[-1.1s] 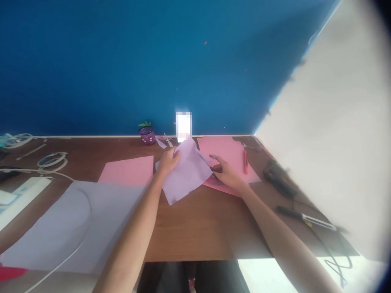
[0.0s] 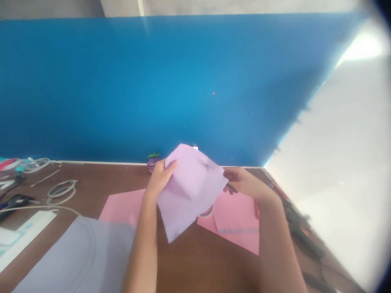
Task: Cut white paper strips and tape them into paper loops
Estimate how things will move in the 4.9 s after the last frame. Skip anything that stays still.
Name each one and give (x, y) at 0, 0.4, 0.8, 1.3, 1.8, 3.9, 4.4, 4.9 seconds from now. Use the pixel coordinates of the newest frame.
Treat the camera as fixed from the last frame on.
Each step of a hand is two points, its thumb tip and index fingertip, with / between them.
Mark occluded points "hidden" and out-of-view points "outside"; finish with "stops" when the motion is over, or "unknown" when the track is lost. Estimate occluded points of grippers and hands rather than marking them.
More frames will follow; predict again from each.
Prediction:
small lavender paper sheet: (189, 189) (191, 197) (191, 204) (187, 199) (196, 206) (198, 213) (201, 209) (203, 210)
black-handled scissors: (225, 184) (232, 188) (231, 189) (230, 191) (237, 191) (228, 191) (226, 189) (226, 188)
left hand: (178, 161)/(178, 161) (180, 169)/(176, 165) (176, 167)/(170, 164) (175, 167)/(169, 163) (178, 169)/(172, 165) (186, 176)/(175, 174) (191, 178)/(183, 176) (192, 179)/(183, 176)
right hand: (226, 187)/(212, 177) (234, 192)/(224, 184) (236, 196)/(232, 198) (233, 197)/(232, 199) (235, 196)/(233, 200) (233, 194)/(235, 200) (226, 193)/(228, 197) (228, 191)/(223, 194)

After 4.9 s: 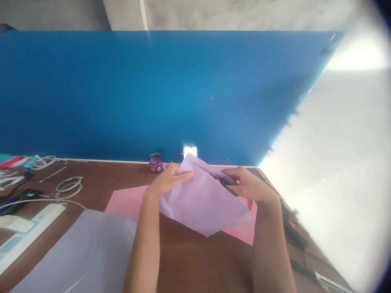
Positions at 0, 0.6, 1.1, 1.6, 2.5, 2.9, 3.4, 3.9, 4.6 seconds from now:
small lavender paper sheet: (202, 199) (204, 208) (201, 210) (197, 215) (174, 186) (173, 188) stops
black-handled scissors: (222, 181) (220, 181) (218, 181) (218, 182) (227, 173) (223, 174) (217, 185) (218, 189) (230, 175)
lavender paper strip: hidden hidden (213, 168) (215, 169) (229, 168) (226, 168) (214, 171) (196, 163) (185, 164)
left hand: (192, 174)/(184, 172) (198, 178)/(192, 179) (198, 180)/(192, 182) (196, 185)/(188, 186) (138, 175)/(130, 166) (169, 165)/(171, 166) (209, 162)/(217, 173) (186, 153)/(188, 158) (181, 154)/(184, 158)
right hand: (223, 183)/(220, 187) (222, 186)/(218, 187) (221, 188)/(218, 189) (221, 189)/(220, 190) (226, 178)/(225, 178) (221, 179)/(217, 173) (212, 190)/(203, 180) (218, 194)/(209, 189) (231, 182)/(224, 173)

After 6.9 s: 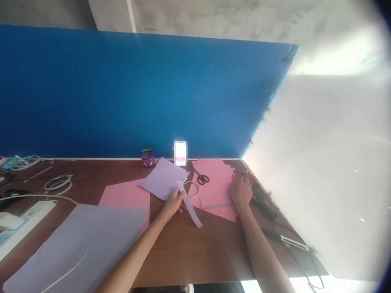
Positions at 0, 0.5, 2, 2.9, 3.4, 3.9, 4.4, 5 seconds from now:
lavender paper strip: (189, 205) (195, 195) (189, 202) (193, 202) (192, 200) (191, 200) (188, 194) (190, 202)
red craft knife: (234, 178) (231, 174) (208, 183) (195, 184) (187, 182) (185, 181) stops
stack of pink paper sheets: (215, 189) (216, 188) (224, 184) stops
left hand: (186, 191)/(185, 195) (191, 182)/(190, 185) (184, 186)/(182, 190) (190, 192)/(188, 187) (183, 189)/(186, 186) (183, 189)/(186, 185) (184, 189)/(185, 181) (180, 187)/(185, 181)
right hand: (236, 182)/(239, 180) (236, 182)/(237, 183) (210, 185)/(209, 182) (201, 190)/(197, 185) (194, 187)/(190, 182) (191, 187)/(188, 184) stops

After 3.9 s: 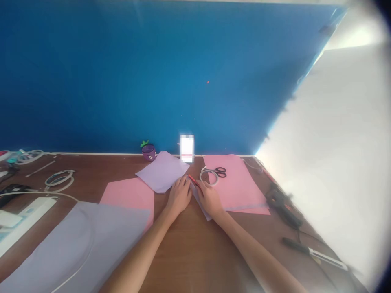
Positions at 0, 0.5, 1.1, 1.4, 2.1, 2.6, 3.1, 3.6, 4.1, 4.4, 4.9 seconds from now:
lavender paper strip: (199, 200) (195, 194) (197, 203) (197, 203) (197, 202) (196, 199) (193, 189) (195, 193) stops
red craft knife: (194, 181) (193, 182) (193, 182) (192, 181) (193, 183) (194, 184) (195, 185) (198, 186) (198, 189) (198, 189) (200, 193)
left hand: (190, 188)/(193, 183) (190, 188)/(192, 180) (187, 186)/(191, 179) (186, 187)/(191, 179) (186, 187)/(191, 178) (185, 183)/(189, 177) (187, 177)/(189, 176) (187, 178)/(190, 178) (187, 178)/(190, 178) (187, 178)/(190, 178) (191, 180)/(190, 178)
right hand: (199, 186)/(195, 183) (197, 189)/(195, 185) (198, 190)/(194, 183) (198, 190)/(194, 184) (198, 192)/(194, 186) (199, 193)/(196, 187) (200, 190)/(195, 185) (201, 192)/(196, 185) (203, 195)/(199, 189) (203, 197)/(200, 193) (206, 200)/(202, 197)

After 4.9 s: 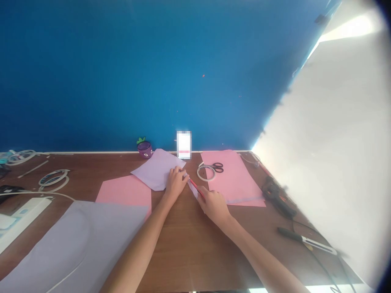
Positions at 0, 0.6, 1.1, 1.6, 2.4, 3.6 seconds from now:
red craft knife: (197, 188) (201, 195) (207, 203) (214, 211) (219, 193) (205, 189)
left hand: (188, 176)/(188, 174) (190, 176)/(188, 173) (190, 176)/(188, 173) (190, 176)/(188, 173) (191, 178)/(190, 172) (195, 172)/(204, 177)
right hand: (203, 194)/(199, 192) (207, 201)/(203, 199) (211, 208)/(206, 204) (218, 217)/(210, 210) (222, 199)/(218, 193) (197, 161)/(196, 166)

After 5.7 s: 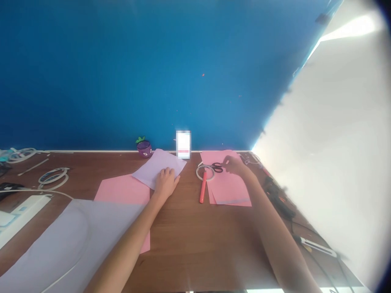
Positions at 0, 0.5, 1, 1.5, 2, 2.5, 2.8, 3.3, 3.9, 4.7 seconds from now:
small lavender paper sheet: (159, 168) (162, 171) (174, 183) (178, 194) (177, 194) (177, 194) (178, 194) (178, 193) (169, 190) (160, 179)
red craft knife: (203, 186) (201, 189) (202, 170) (188, 175) (183, 173) (182, 173) (185, 176) (206, 203) (211, 174) (184, 173)
left hand: (179, 176)/(174, 175) (180, 178)/(180, 178) (187, 198)/(185, 201) (169, 172)/(176, 168) (172, 173)/(178, 168) (174, 173)/(179, 168) (174, 172)/(179, 167) (174, 172)/(178, 167) (176, 174)/(180, 169) (169, 187)/(173, 175)
right hand: (222, 164)/(223, 165) (201, 190)/(200, 183) (201, 172)/(201, 168) (191, 176)/(187, 174) (189, 178)/(185, 176) (191, 181)/(184, 176) (195, 185)/(186, 178) (226, 224)/(203, 200) (216, 173)/(213, 176) (195, 175)/(190, 174)

